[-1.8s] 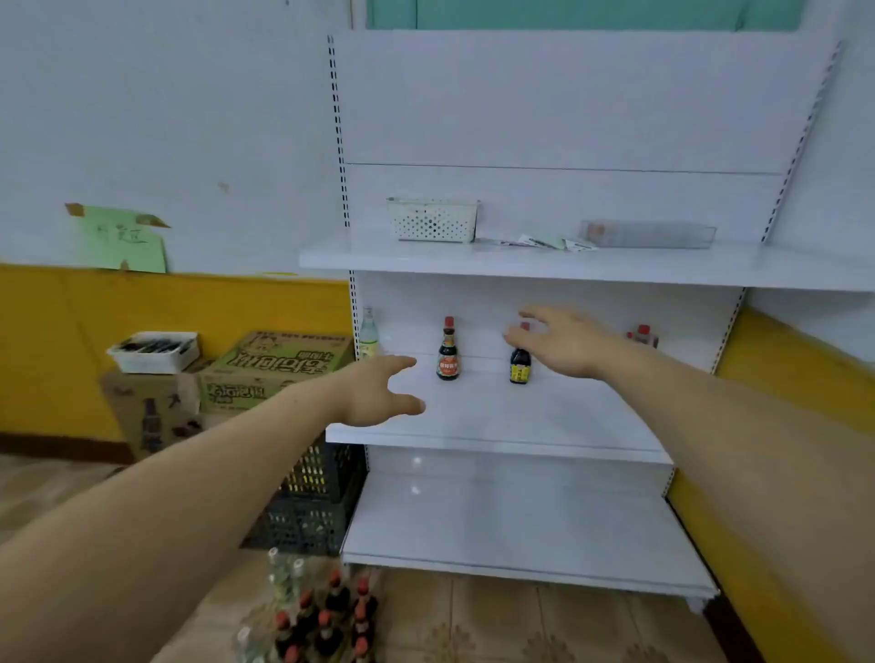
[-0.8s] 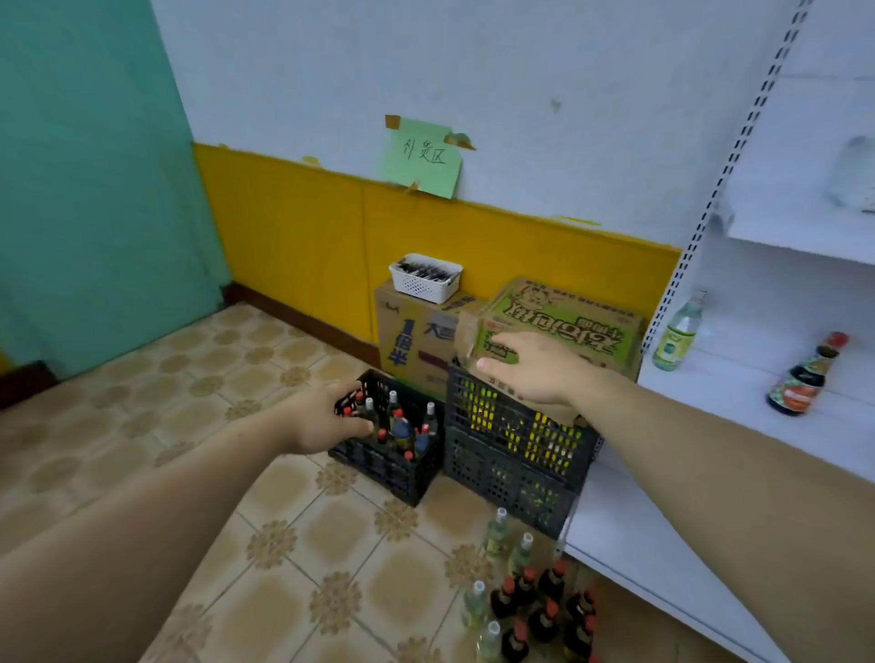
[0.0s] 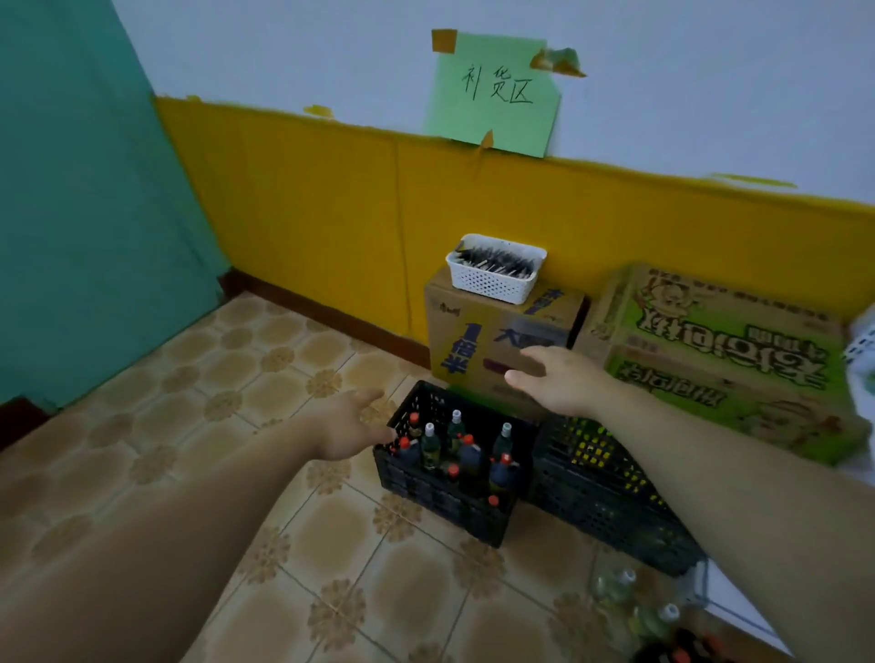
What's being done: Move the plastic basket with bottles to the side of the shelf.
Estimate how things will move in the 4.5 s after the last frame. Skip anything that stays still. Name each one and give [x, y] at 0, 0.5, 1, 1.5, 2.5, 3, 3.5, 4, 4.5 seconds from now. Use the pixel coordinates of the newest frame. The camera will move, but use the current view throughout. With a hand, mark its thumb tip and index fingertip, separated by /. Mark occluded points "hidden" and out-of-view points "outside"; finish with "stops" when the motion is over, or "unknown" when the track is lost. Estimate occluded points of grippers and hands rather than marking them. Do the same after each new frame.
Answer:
black plastic basket with bottles: [454, 462] [454, 462] [454, 462] [454, 462] [463, 463] [462, 465] [459, 465] [432, 494] [441, 462]
clear glass vinegar bottle: [455, 429] [455, 429] [455, 429] [455, 429] [453, 428] [452, 428] [452, 428] [431, 444] [438, 410]
soy sauce jug with red cap: [469, 455] [469, 455] [469, 455] [469, 455] [469, 451] [467, 451] [467, 451] [446, 472] [449, 446]
clear glass vinegar bottle: [503, 442] [503, 442] [503, 442] [503, 442] [500, 441] [499, 442] [499, 442] [480, 462] [496, 446]
left hand: [398, 428]/[383, 385] [377, 370]/[379, 347] [399, 371]/[400, 354] [414, 402]/[413, 387] [413, 409]/[417, 394] [414, 408]/[418, 392] [413, 408]/[417, 393] [393, 416]/[397, 401] [398, 371]/[405, 354]
right hand: [502, 370]/[519, 346] [464, 351]/[490, 346] [478, 386]/[500, 388] [491, 448]/[508, 448] [510, 481]/[523, 465] [507, 482]/[519, 466] [502, 476]/[516, 464] [486, 492]/[498, 482] [482, 484]/[506, 479]

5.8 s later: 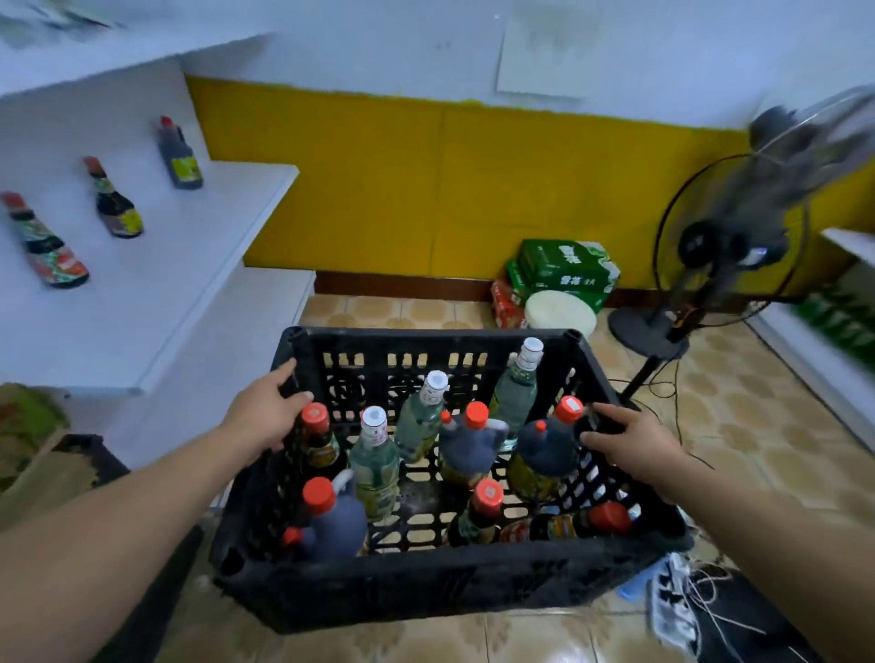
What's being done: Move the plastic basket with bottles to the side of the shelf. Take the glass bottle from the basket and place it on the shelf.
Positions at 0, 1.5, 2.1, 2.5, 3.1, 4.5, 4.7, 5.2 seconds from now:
black plastic basket with bottles: [444, 472] [448, 203] [418, 203] [398, 231] [390, 269] stops
clear glass vinegar bottle: [420, 421] [432, 192] [412, 189] [395, 219] [387, 257] [381, 266] [380, 263] [378, 278]
soy sauce jug with red cap: [469, 447] [451, 222] [428, 223] [414, 247] [404, 278] [395, 288] stops
clear glass vinegar bottle: [515, 392] [471, 201] [446, 206] [429, 233] [417, 266] [410, 275] stops
left hand: [309, 389]/[291, 352] [388, 181]/[377, 170] [372, 188]/[364, 181] [359, 215]/[353, 209] [354, 257]/[348, 251] [358, 267]/[353, 259] [371, 265]/[368, 256] [381, 285]/[377, 282]
right hand: [578, 432]/[589, 403] [495, 193]/[501, 193] [460, 197]/[467, 199] [438, 231]/[443, 233] [424, 267]/[429, 267] [415, 274]/[424, 269] [399, 263]/[406, 258] [376, 265]/[377, 264]

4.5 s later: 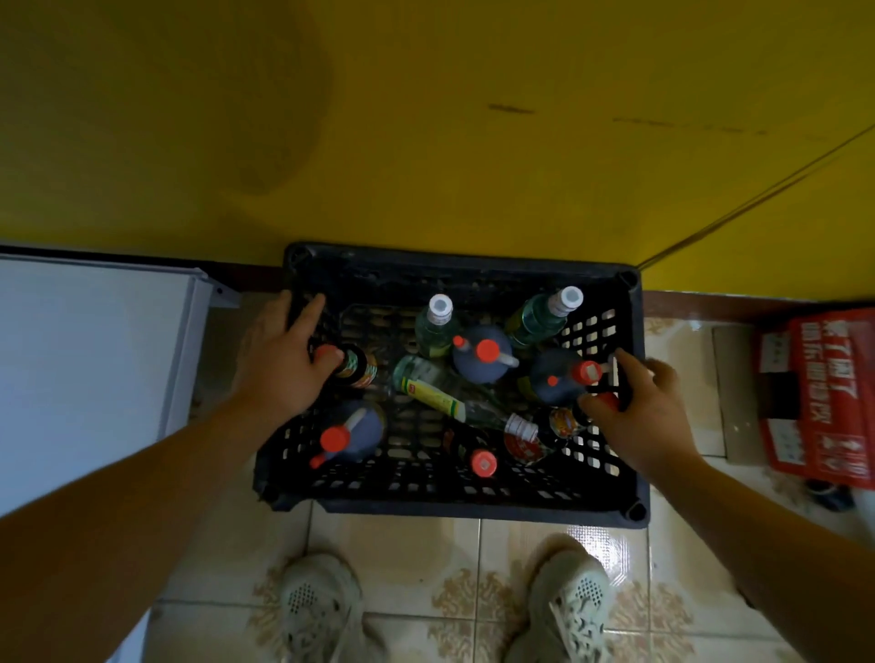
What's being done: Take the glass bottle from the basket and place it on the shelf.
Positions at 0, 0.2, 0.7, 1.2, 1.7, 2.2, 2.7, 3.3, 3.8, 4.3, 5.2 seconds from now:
clear glass vinegar bottle: [437, 328] [433, 336] [424, 336] [416, 287] hidden hidden hidden hidden hidden hidden hidden
left hand: [337, 345]/[315, 290] [395, 352]/[380, 288] [432, 357]/[420, 316] [432, 363]/[405, 264] unknown
right hand: [583, 395]/[618, 348] [524, 361]/[552, 303] [415, 322]/[417, 283] [427, 170]/[422, 192] unknown

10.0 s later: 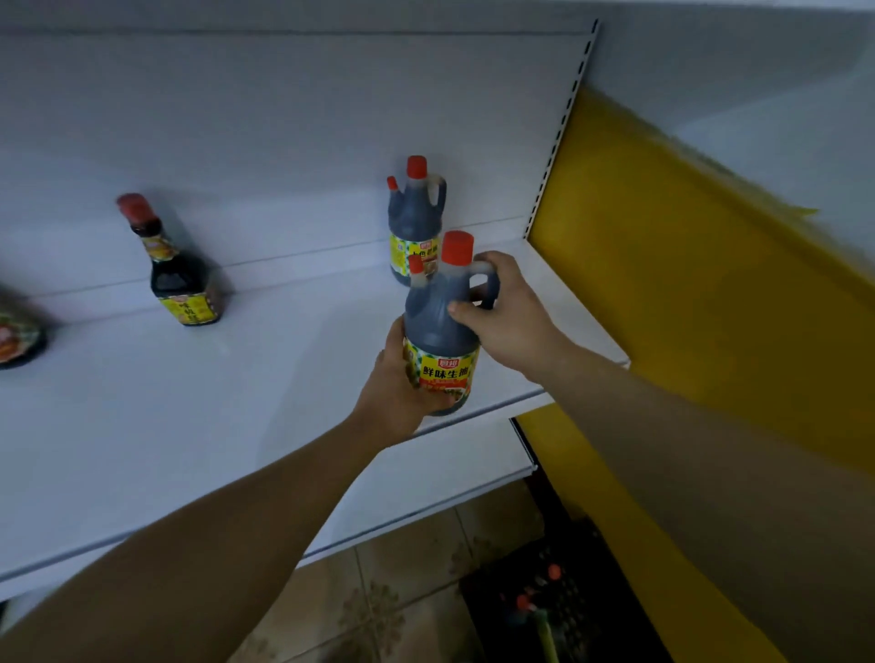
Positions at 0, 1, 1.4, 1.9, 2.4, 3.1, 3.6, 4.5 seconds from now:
soy sauce jug with red cap: [443, 331] [480, 259] [474, 231] [464, 218] stops
left hand: [462, 398]/[427, 321] [450, 291]/[384, 255] [459, 284]/[401, 238] [453, 285]/[395, 238] [515, 334]/[493, 279] outside/[608, 611] outside outside/[704, 661]
right hand: [450, 301]/[465, 258] [474, 259]/[500, 222] [468, 231]/[501, 195] [457, 217]/[488, 188] [527, 298]/[556, 273] [689, 650]/[714, 637] outside outside

